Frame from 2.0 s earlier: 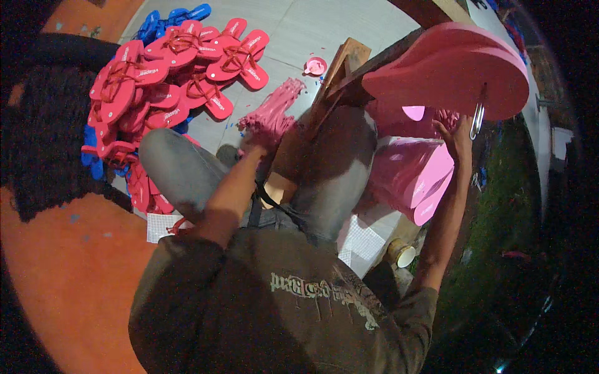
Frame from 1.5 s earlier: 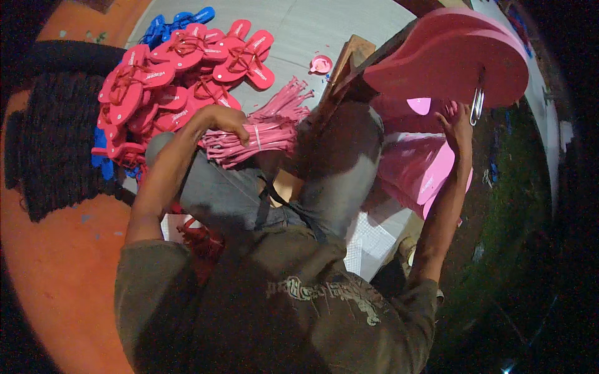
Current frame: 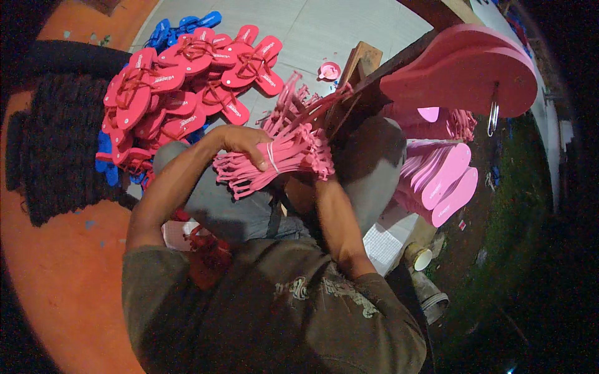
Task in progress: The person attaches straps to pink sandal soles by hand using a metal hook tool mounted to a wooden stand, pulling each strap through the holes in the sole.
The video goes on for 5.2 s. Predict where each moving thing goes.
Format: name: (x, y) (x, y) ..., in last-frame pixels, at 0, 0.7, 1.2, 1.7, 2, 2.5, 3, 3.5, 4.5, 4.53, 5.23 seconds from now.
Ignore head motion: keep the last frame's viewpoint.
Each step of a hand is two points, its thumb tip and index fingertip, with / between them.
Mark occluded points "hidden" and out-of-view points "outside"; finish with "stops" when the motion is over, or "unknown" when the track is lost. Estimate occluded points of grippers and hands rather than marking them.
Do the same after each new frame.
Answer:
tied bundle of pink straps: (273, 157) (258, 103) (280, 68) (303, 63) stops
bunch of loose pink straps: (323, 105) (283, 141) (273, 149) stops
pink Y-shaped sandal strap: hidden hidden hidden hidden hidden hidden (297, 108) (283, 116) (305, 122) (297, 119) (209, 63)
left hand: (261, 176)/(266, 167) (262, 114)/(263, 108) (288, 72)/(281, 70) (291, 110)/(283, 97) (297, 121)/(288, 107) (291, 112)/(287, 110) (298, 107)/(296, 100) (294, 73)/(283, 76) (307, 111)/(301, 106) (303, 102)/(299, 101) (202, 20)/(200, 34)
right hand: (320, 103)/(293, 98) (301, 121)/(293, 125) (283, 142)/(285, 138) (267, 154)/(271, 157) (263, 178)/(273, 177) (293, 142)/(299, 134) (306, 123)/(302, 120) (294, 131)/(290, 137) (319, 112)/(316, 95) (310, 120)/(308, 104) (293, 145)/(286, 150)

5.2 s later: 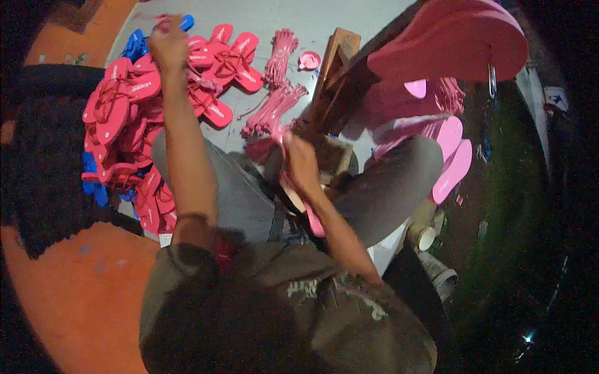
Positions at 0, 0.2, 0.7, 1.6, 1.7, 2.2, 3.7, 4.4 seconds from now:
pink Y-shaped sandal strap: (192, 65) (227, 73) (302, 93) (373, 158) (358, 152) (384, 160) (384, 172) (377, 167)
left hand: (184, 22)/(182, 36) (235, 31)/(231, 49) (317, 77)/(315, 84) (310, 131)/(308, 126) (318, 146)/(314, 135) (369, 187)/(357, 189) (376, 182)/(374, 194) (372, 172)/(373, 183)
right hand: (284, 142)/(277, 149) (272, 128)/(278, 126) (309, 100)/(309, 94) (370, 172)/(357, 167) (362, 167)/(353, 164) (387, 165)/(378, 171) (398, 168)/(380, 172) (392, 161)/(377, 161)

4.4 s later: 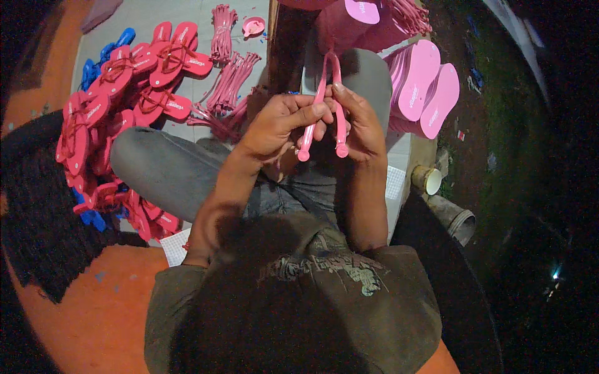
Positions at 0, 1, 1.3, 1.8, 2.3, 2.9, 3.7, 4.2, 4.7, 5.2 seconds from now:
pink Y-shaped sandal strap: (328, 98) (352, 123) (321, 136) (284, 175) stops
pink Y-shaped sandal strap: hidden (269, 144) (268, 151) (265, 78) (268, 87) (274, 87) (326, 71) outside outside outside
left hand: (319, 105)/(329, 118) (263, 111)/(258, 102) (260, 116)/(252, 109) (284, 96)/(278, 106) (258, 84)/(273, 105) (259, 80)/(274, 101) (300, 118)/(288, 94) (290, 114)/(272, 95) (286, 117)/(275, 98) (287, 127)/(275, 115)
right hand: (345, 86)/(326, 92) (338, 114)/(337, 120) (310, 159)/(330, 143) (284, 132)/(286, 125) (296, 116)/(291, 135) (300, 112)/(279, 133) (351, 38)/(332, 35) outside outside unknown

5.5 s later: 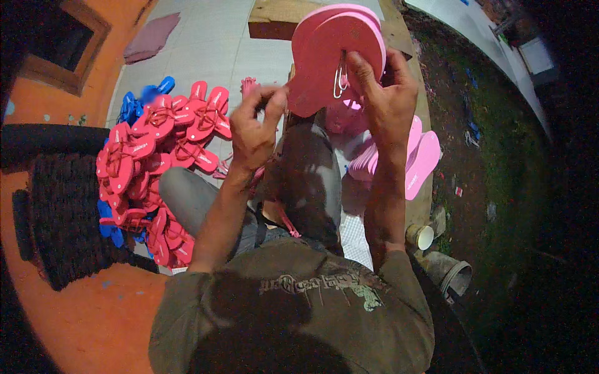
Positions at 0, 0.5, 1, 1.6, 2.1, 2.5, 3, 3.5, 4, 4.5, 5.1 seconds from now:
pink Y-shaped sandal strap: (344, 84) (344, 84) (349, 186) (335, 142) (333, 149) (331, 154) (330, 160) (263, 190) (217, 190) (221, 192) (221, 195)
pink sandal sole: (337, 64) (344, 78) (348, 125) (361, 160) (353, 112) (346, 169) (330, 164) (253, 181) (189, 171) (196, 191) (192, 179)
left hand: (283, 99)/(283, 94) (337, 43)/(323, 38) (328, 85)/(326, 79) (350, 98)/(340, 83) (331, 78)/(325, 73) (342, 157)/(333, 132) (338, 204)/(325, 182) (209, 171)/(233, 162) (149, 164)/(153, 154) (159, 169)/(171, 163) (164, 166)/(166, 162)
right hand: (360, 59)/(370, 51) (368, 64)/(365, 50) (358, 98)/(369, 91) (352, 112)/(356, 89) (354, 97)/(359, 77) (348, 141)/(349, 125) (360, 165)/(362, 142) (270, 192)/(282, 172) (259, 124)/(268, 118) (269, 119)/(277, 104) (247, 122)/(247, 123)

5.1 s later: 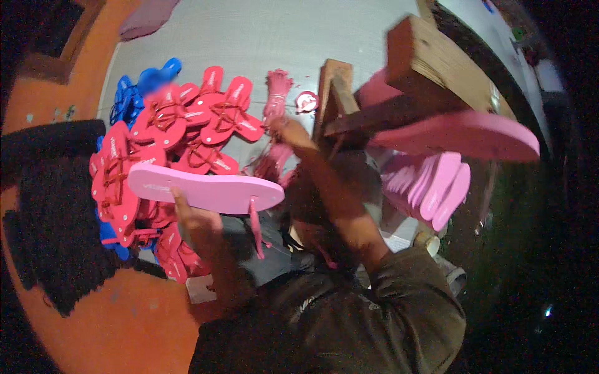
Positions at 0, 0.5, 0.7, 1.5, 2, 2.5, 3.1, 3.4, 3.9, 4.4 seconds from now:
pink Y-shaped sandal strap: (256, 227) (259, 214) (258, 214) (277, 220) hidden hidden hidden hidden hidden hidden
pink sandal sole: (206, 189) (208, 176) (208, 175) (235, 170) (429, 277) (458, 247) (456, 244) (436, 262) (434, 284) (442, 264)
left hand: (181, 196)/(182, 185) (178, 177)/(185, 160) (181, 174)/(186, 159) (210, 165)/(211, 146) (413, 262)/(423, 245) (437, 239)/(450, 231) (432, 240)/(446, 221) (411, 253)/(425, 244) (404, 276)/(429, 261) (419, 268)/(436, 246)
right hand: (277, 130)/(276, 130) (434, 228)/(470, 194) (420, 243)/(460, 210) (425, 191)/(473, 158) (429, 251)/(438, 230) (457, 247)/(466, 226) (450, 239)/(461, 222) (448, 268)/(450, 251) (442, 265)/(446, 260) (437, 260)/(458, 233)

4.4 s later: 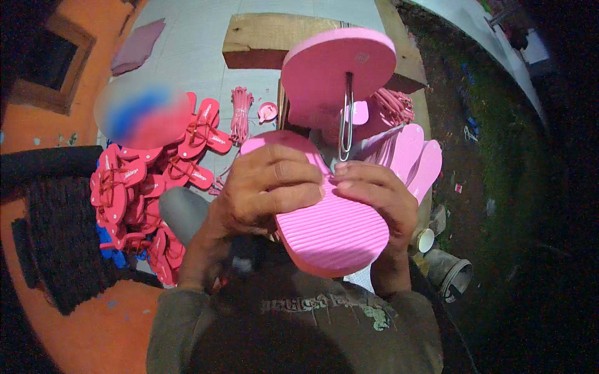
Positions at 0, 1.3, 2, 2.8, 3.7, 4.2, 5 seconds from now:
pink Y-shaped sandal strap: hidden (299, 147) (309, 164) (337, 161) (328, 164) (327, 160) (343, 150)
pink sandal sole: (318, 206) (326, 83) (326, 83) (336, 89) (326, 99) (326, 99) (333, 102)
left hand: (308, 219)/(317, 191) (296, 136)/(292, 134) (216, 188)/(245, 171) (336, 61)/(307, 51) (346, 65)/(326, 44) (335, 60)/(322, 47) (332, 63)/(324, 50)
right hand: (342, 216)/(351, 178) (302, 154)/(312, 144) (370, 196)/(368, 193) (358, 140)/(343, 136) (360, 132)/(341, 145) (346, 137)/(331, 141) (353, 122)/(338, 142)

